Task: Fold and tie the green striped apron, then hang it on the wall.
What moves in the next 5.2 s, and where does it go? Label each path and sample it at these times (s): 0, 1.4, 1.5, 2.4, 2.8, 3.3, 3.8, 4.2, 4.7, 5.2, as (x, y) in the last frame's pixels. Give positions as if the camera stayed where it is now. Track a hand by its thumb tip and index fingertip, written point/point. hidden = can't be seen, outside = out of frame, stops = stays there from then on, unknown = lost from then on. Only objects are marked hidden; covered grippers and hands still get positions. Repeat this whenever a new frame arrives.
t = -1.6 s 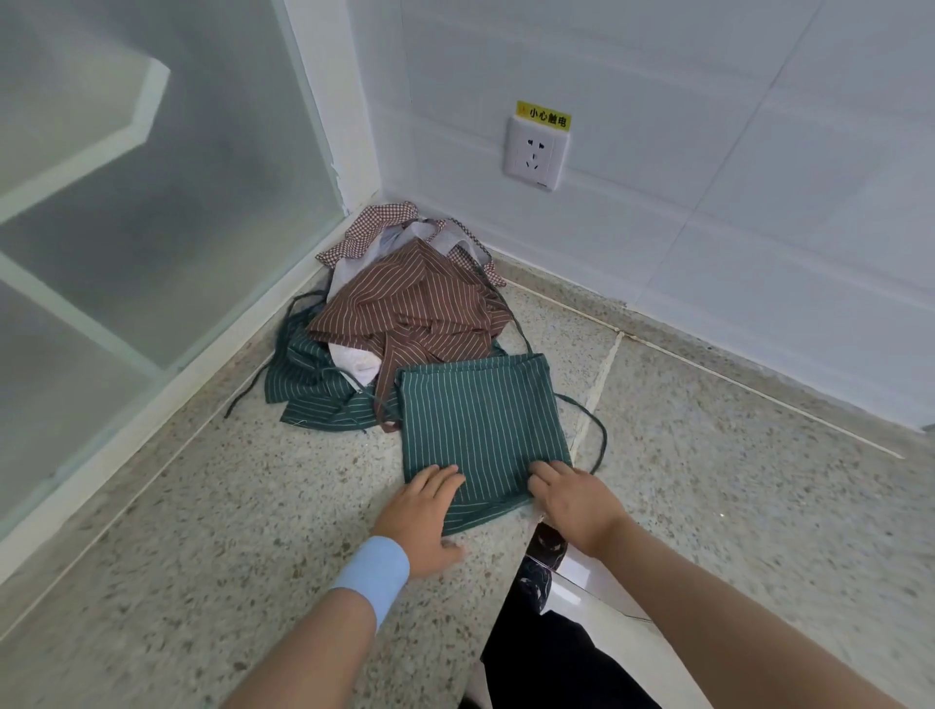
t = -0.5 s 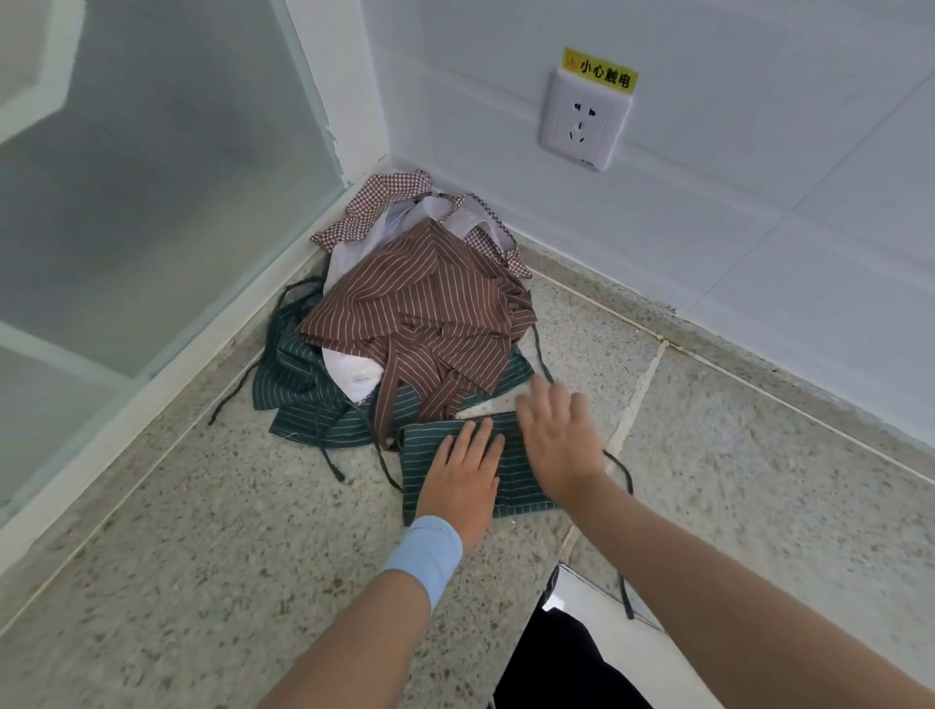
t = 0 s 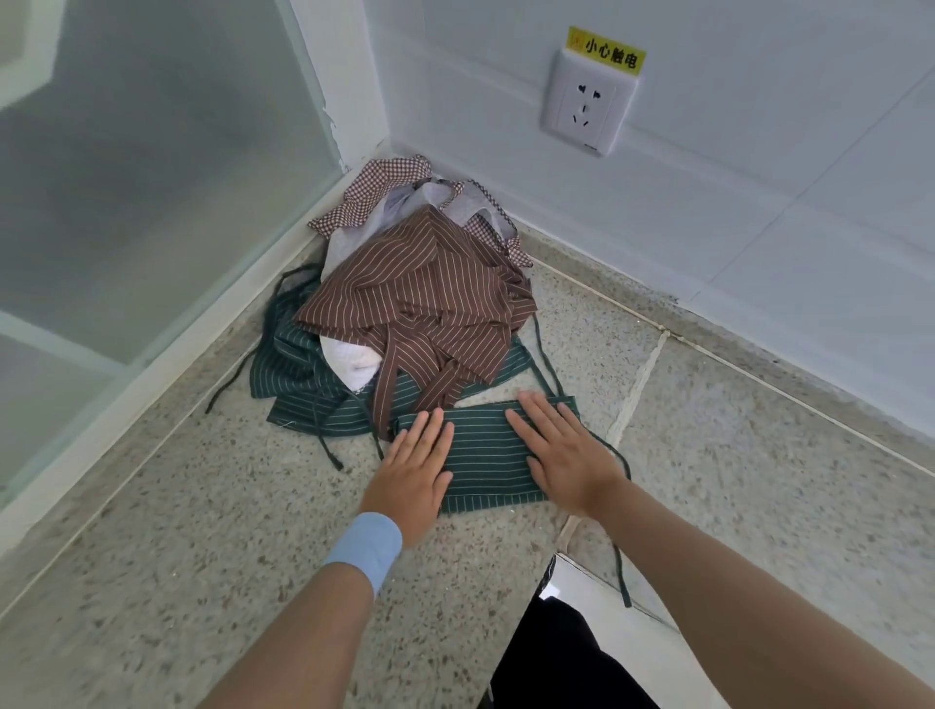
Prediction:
green striped apron: (488, 456) (494, 430) (495, 429) (475, 407) (503, 398) (499, 406) (512, 432) (548, 391) (545, 334) (551, 187)
left hand: (446, 468)/(445, 423) (466, 463)/(479, 448) (464, 465)/(477, 454) (422, 403)/(416, 392) (489, 424)/(492, 384) (460, 423)/(487, 397) (529, 426)/(541, 402) (594, 457)/(557, 401) (660, 414)/(626, 292) (642, 284)/(639, 238)
right hand: (530, 452)/(516, 406) (532, 447)/(519, 434) (546, 450)/(528, 443) (539, 382)/(532, 366) (546, 386)/(532, 375) (536, 391)/(535, 377) (558, 425)/(540, 361) (580, 364)/(570, 365) (615, 307)/(524, 310) (657, 33)/(505, 139)

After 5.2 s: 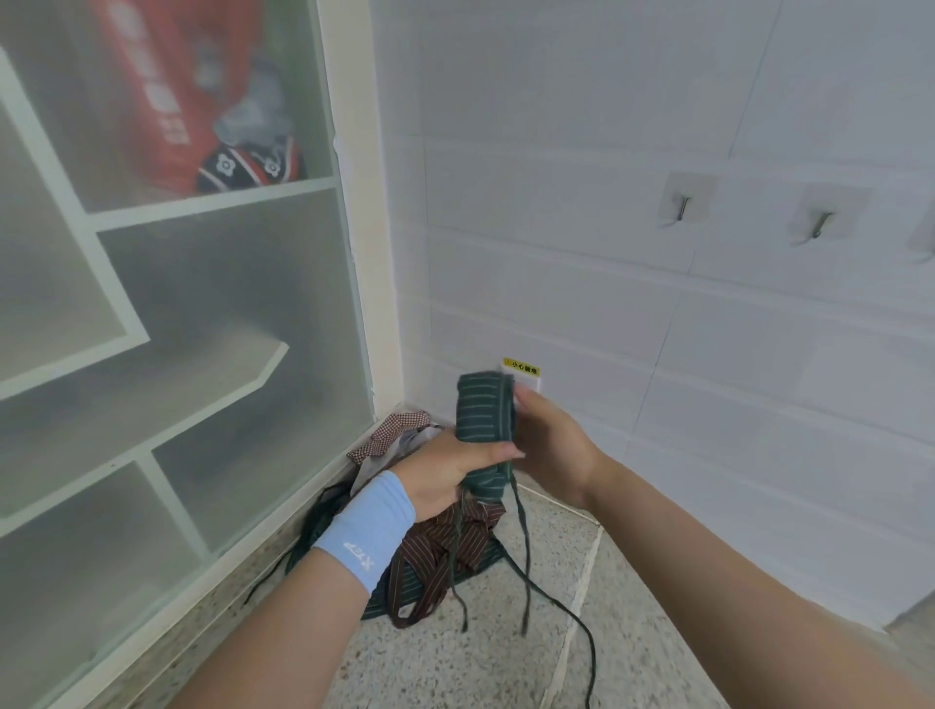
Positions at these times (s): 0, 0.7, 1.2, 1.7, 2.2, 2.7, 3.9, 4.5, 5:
green striped apron: (485, 427) (470, 435) (510, 477) (470, 425) (500, 517) (437, 496) (484, 601) (502, 659) (517, 664)
left hand: (514, 454)/(516, 442) (488, 477)/(465, 428) (503, 452)/(510, 457) (441, 401)/(472, 414) (510, 466)/(488, 505) (411, 474)/(427, 494) (474, 582)/(478, 584) (496, 629)/(502, 624) (505, 635)/(504, 646)
right hand: (503, 394)/(471, 413) (502, 447)/(509, 465) (490, 424)/(489, 420) (462, 511)/(446, 527) (507, 458)/(522, 479) (485, 480)/(483, 490) (480, 576)/(482, 546) (509, 628)/(514, 609) (525, 648)/(515, 641)

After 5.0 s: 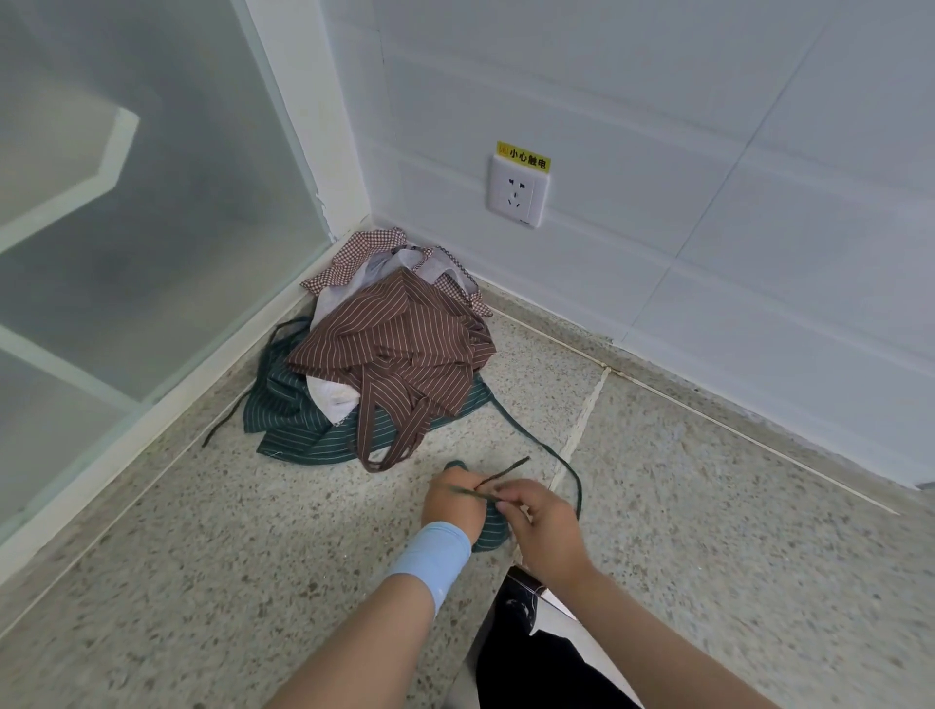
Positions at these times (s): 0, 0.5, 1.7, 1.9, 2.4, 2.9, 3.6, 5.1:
green striped apron: (492, 519) (489, 522) (479, 496) (476, 489) (489, 488) (480, 497) (479, 519) (479, 518)
left hand: (483, 489)/(481, 499) (474, 493)/(480, 460) (442, 485)/(444, 505) (469, 474)/(440, 500) (455, 475)/(458, 497) (464, 490)/(440, 508) (492, 465)/(493, 479) (502, 492)/(487, 494)
right hand: (503, 504)/(491, 500) (490, 489)/(488, 500) (495, 475)/(489, 483) (487, 477)/(487, 486) (519, 467)/(525, 489) (494, 488)/(513, 495) (500, 489)/(492, 489) (494, 464)/(497, 466)

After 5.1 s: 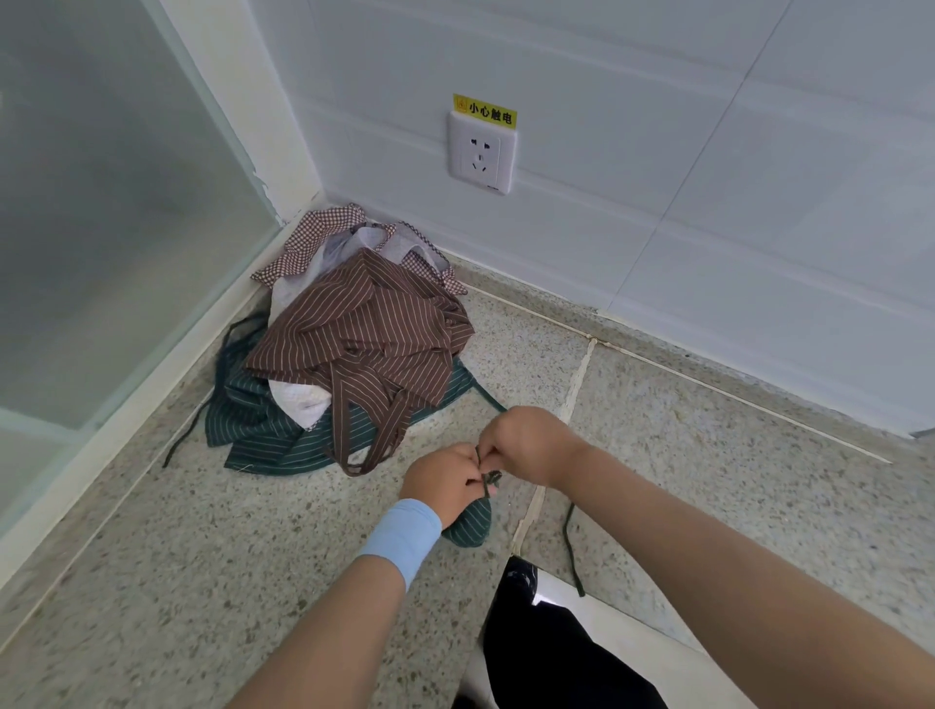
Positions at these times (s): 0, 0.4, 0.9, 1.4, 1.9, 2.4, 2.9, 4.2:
green striped apron: (472, 516) (481, 511) (477, 514) (477, 529) (472, 515) (472, 514) (474, 509) (694, 21)
left hand: (493, 485)/(477, 489) (481, 488)/(479, 486) (468, 500)/(471, 503) (471, 511)/(471, 513) (447, 503)/(447, 537) (440, 507)/(451, 511) (474, 528)/(460, 502) outside
right hand: (482, 459)/(486, 459) (487, 489)/(493, 497) (475, 514)/(484, 490) (470, 518)/(465, 515) (492, 511)/(500, 523) (501, 520)/(498, 535) (486, 502)/(489, 483) outside

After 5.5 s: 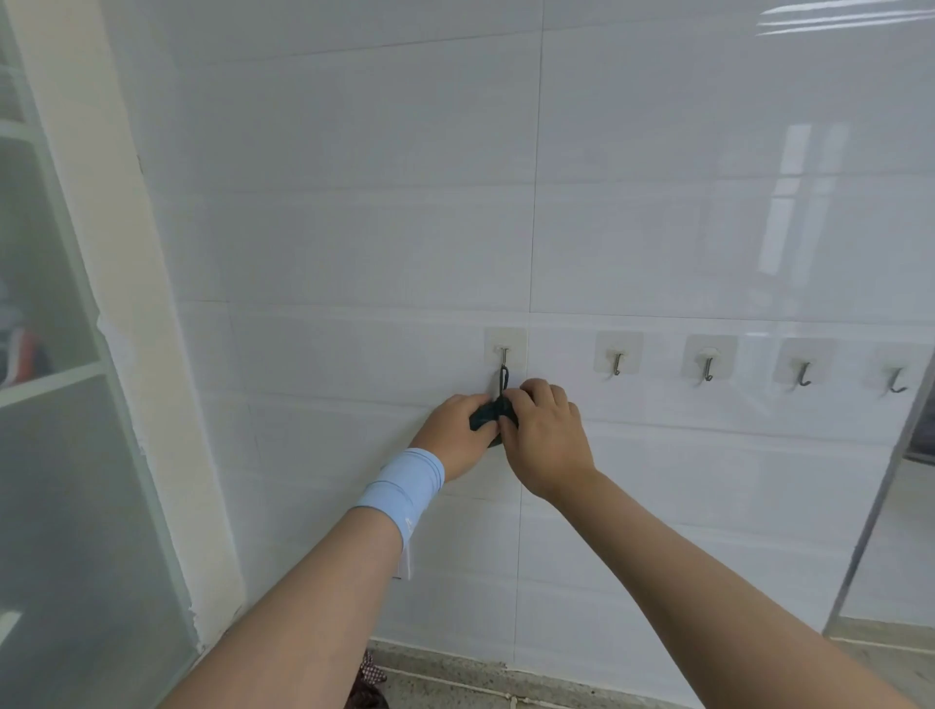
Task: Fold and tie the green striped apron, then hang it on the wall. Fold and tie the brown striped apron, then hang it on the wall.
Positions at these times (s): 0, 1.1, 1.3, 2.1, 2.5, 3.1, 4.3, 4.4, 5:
left hand: (495, 421)/(502, 416) outside outside (291, 676)/(305, 674) (306, 688)/outside outside outside outside (252, 577)/(273, 590)
right hand: (507, 415)/(510, 403) outside outside/(304, 689) (305, 676)/(308, 681) (381, 586)/(397, 609) outside (395, 708)/outside (384, 668)/(376, 672) outside

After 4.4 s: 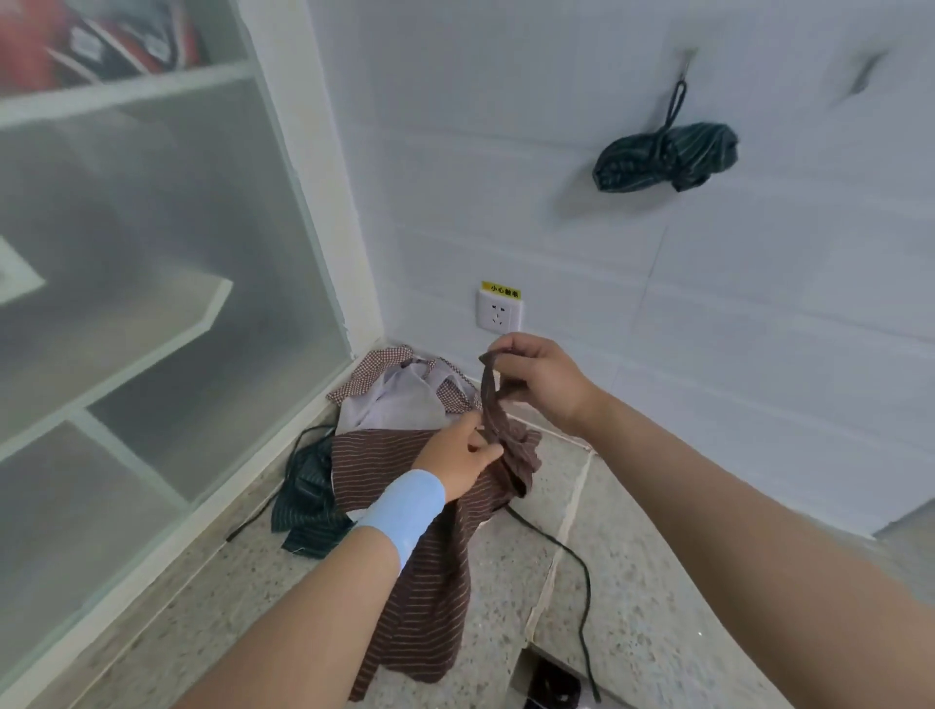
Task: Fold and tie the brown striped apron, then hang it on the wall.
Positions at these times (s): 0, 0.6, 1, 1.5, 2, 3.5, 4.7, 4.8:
brown striped apron: (438, 534) (393, 555) (421, 505) (502, 539) (511, 569) (441, 497) (455, 558) (458, 557)
left hand: (505, 446)/(495, 435) (390, 224)/(408, 236) (414, 349)/(421, 367) (376, 237)/(410, 269) (364, 344)/(391, 351) (356, 342)/(357, 361) (399, 464)/(420, 442) (402, 454)/(419, 442)
right hand: (493, 365)/(487, 364) (477, 465)/(487, 471) (432, 325)/(441, 321) (552, 282)/(547, 297) (601, 373)/(605, 362) (498, 323)/(503, 342) (526, 446)/(517, 436) (534, 453)/(510, 429)

